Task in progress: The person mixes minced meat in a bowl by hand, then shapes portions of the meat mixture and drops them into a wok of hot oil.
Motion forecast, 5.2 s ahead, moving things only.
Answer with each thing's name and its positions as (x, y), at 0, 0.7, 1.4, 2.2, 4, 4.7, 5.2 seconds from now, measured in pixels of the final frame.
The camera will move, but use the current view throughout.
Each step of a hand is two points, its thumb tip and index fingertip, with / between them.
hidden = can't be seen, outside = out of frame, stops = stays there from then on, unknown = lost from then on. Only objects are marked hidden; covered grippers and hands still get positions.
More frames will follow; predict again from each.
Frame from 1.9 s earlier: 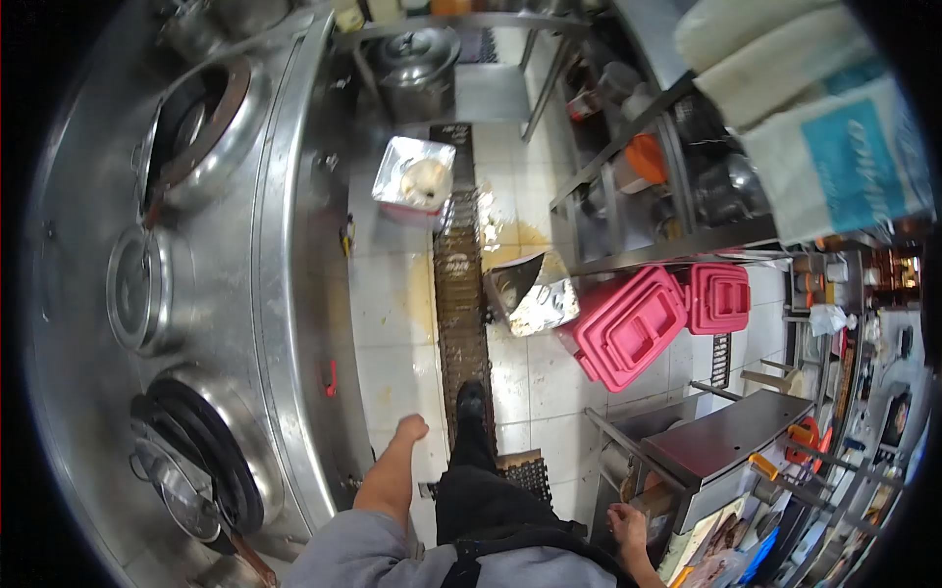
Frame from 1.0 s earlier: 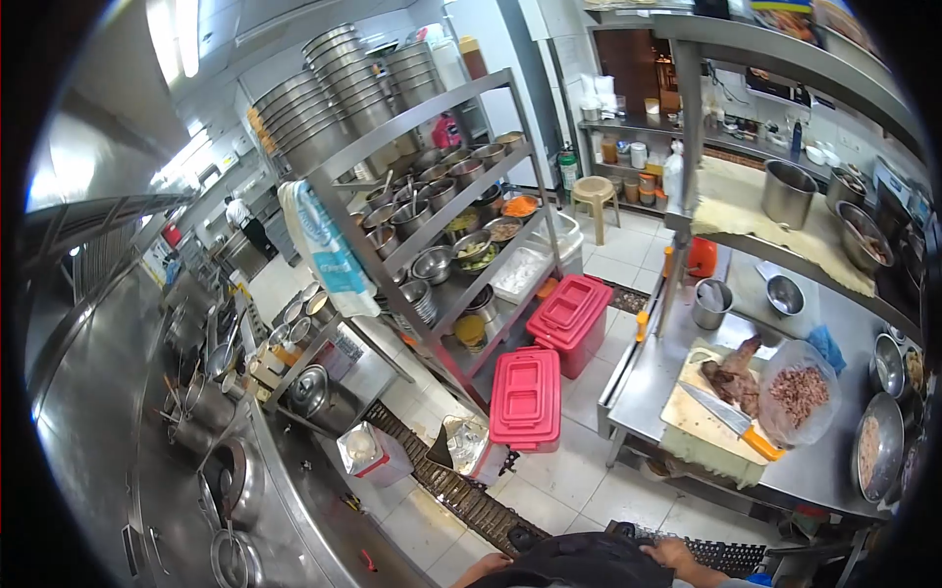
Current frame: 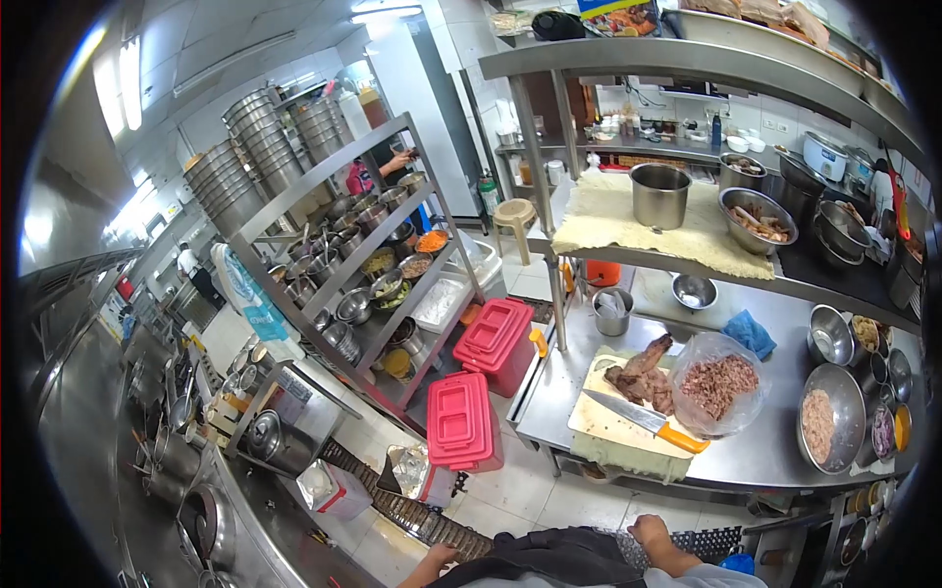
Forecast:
left hand: (461, 553)/(461, 549) (511, 528)/(506, 524) (502, 541)/(497, 539) (471, 522)/(465, 522) unknown
right hand: (627, 529)/(637, 528) (670, 555)/(677, 559) (656, 554)/(660, 552) (622, 541)/(632, 544) unknown

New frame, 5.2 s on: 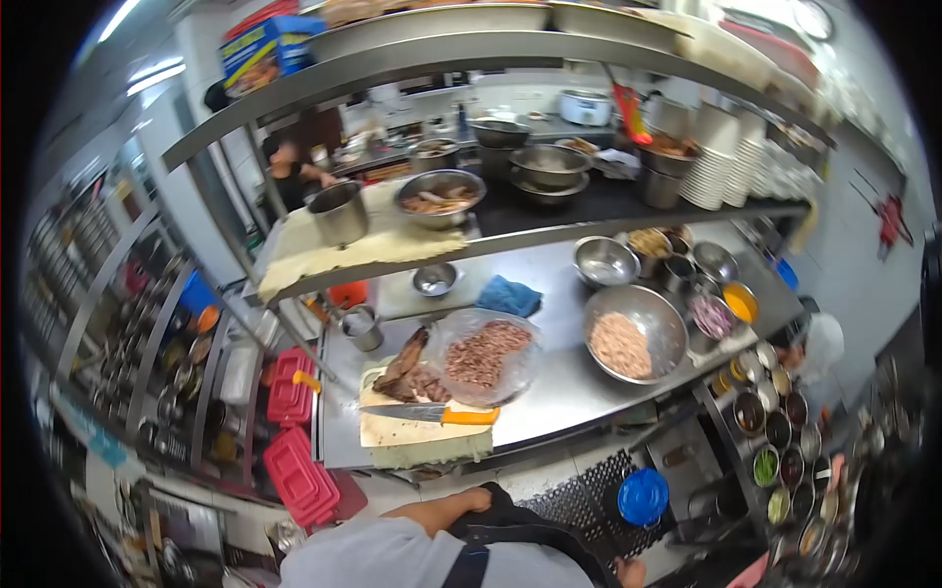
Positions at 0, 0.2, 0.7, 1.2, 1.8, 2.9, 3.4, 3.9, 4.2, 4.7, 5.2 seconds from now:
left hand: (490, 508)/(487, 505) (545, 489)/(546, 481) (620, 341)/(617, 336) (624, 341)/(616, 314) (626, 337)/(624, 324) (632, 347)/(639, 341) (718, 380)/(715, 378) (724, 543)/(724, 542) (722, 526)/(723, 522) (708, 577)/(708, 571) outside/(703, 586)
right hand: (614, 558)/(621, 563) (612, 565)/(619, 568) (657, 538)/(661, 545) (632, 549)/(632, 554) (657, 507)/(657, 512) (607, 585)/outside outside outside outside outside outside

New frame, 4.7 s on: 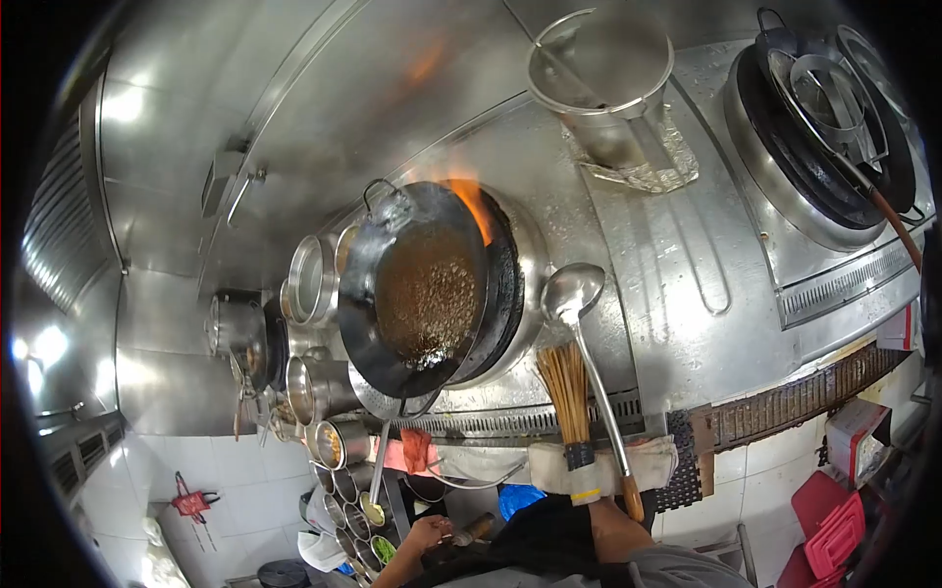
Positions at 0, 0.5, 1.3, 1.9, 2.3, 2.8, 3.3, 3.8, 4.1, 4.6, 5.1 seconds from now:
left hand: (451, 528)/(451, 526) (456, 525)/(455, 524) (461, 529)/(461, 529) (466, 529)/(465, 531) (468, 538)/(466, 539) (461, 567)/(462, 562) outside outside outside outside outside
right hand: (585, 453)/(600, 441) (580, 449)/(594, 439) (576, 450)/(588, 442) (578, 452)/(588, 447) (584, 458)/(594, 452) (559, 517)/(568, 505) (526, 524)/(524, 508) (502, 586)/(498, 578) (529, 587)/(529, 579) outside outside

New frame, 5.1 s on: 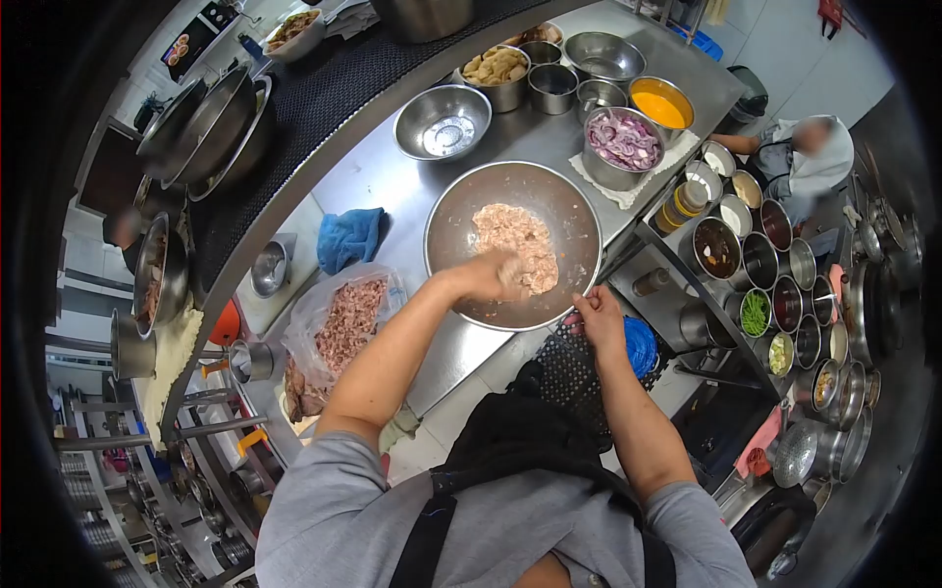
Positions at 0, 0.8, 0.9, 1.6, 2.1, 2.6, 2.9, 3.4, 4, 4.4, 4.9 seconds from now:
clump of pale minced meat: (517, 253) (495, 268) (505, 271) (495, 277) (495, 278) (495, 278) (493, 273) (587, 328) (701, 494) (702, 503) (699, 505)
left hand: (515, 291)/(510, 251) (505, 279)/(509, 259) (505, 264)/(510, 249) (489, 256)/(510, 242) (496, 269)/(500, 241) (494, 277)/(501, 253) (464, 260)/(484, 239) (580, 309)/(602, 298) (711, 486)/(712, 483) (711, 495)/(710, 494) (708, 499)/(705, 498)
right hand: (575, 296)/(579, 298) (575, 304)/(583, 304) (543, 301)/(558, 280) (511, 270)/(505, 239) (520, 278)/(526, 257) (522, 256)/(528, 250) (552, 251)/(557, 247) (673, 418)/(663, 430) (641, 498)/(628, 504) unknown

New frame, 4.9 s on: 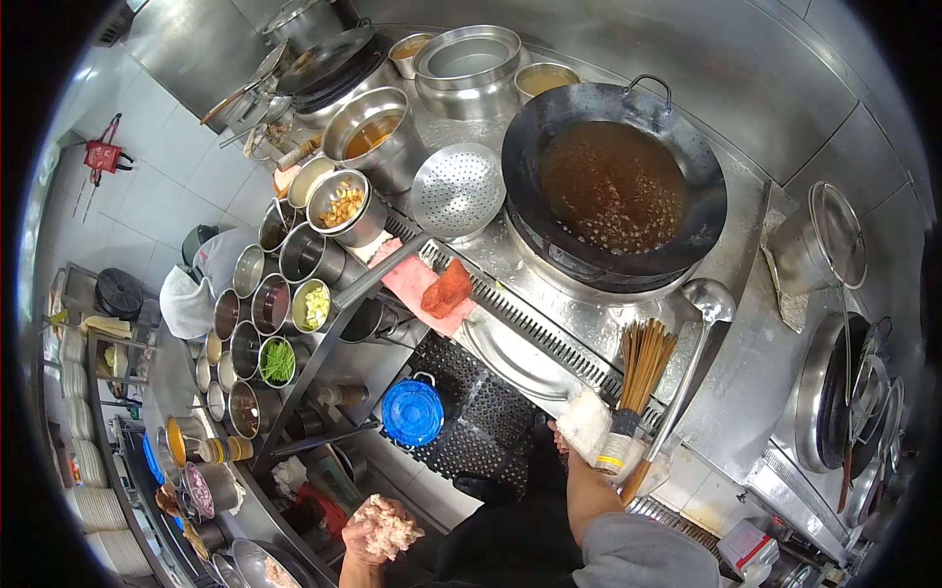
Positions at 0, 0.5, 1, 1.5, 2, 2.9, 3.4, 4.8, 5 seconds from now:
clump of pale minced meat: (386, 526) (388, 531) (428, 505) (529, 423) (456, 301) (406, 229) (389, 249) (360, 257) (359, 253)
small piece of minced meat: hidden hidden (523, 472) hidden hidden (373, 187) hidden (287, 206) (371, 189)
left hand: (366, 525)/(385, 508) (367, 528)/(389, 512) (424, 489)/(432, 470) (553, 394)/(567, 358) (470, 272)/(486, 261) (417, 200)/(433, 193) (402, 211)/(414, 210) (362, 220)/(376, 217) (360, 218)/(374, 214)

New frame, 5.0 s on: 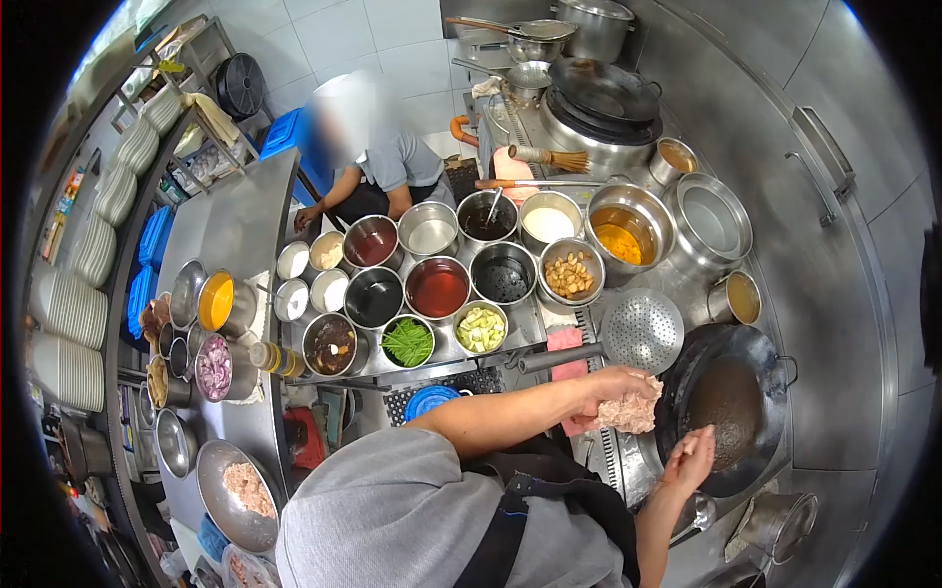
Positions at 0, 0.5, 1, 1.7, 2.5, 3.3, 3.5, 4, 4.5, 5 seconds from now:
clump of pale minced meat: (630, 407) (637, 412) (637, 414) (671, 440) (666, 434) (677, 435) (674, 435) (653, 416) (665, 418) (679, 440)
small piece of minced meat: (716, 458) (735, 466) (754, 450) stops
small piece of minced meat: hidden hidden hidden hidden hidden (691, 481) (687, 478) (708, 457) (736, 440) (736, 440)
left hand: (653, 393)/(657, 392) (656, 395)/(659, 393) (657, 398)/(659, 402) (701, 440)/(701, 439) (705, 420)/(690, 422) (704, 418)/(702, 426) (701, 414)/(699, 423) (678, 393)/(677, 400) (686, 392)/(685, 403) (702, 423)/(704, 427)
right hand: (715, 427)/(701, 434) (714, 466)/(724, 459) (743, 481)/(752, 479) (706, 451)/(688, 441) (674, 445)/(684, 434) (718, 474)/(704, 472) (708, 466)/(704, 469) (710, 453)/(712, 452) (691, 471)/(703, 459) (677, 451)/(679, 445)

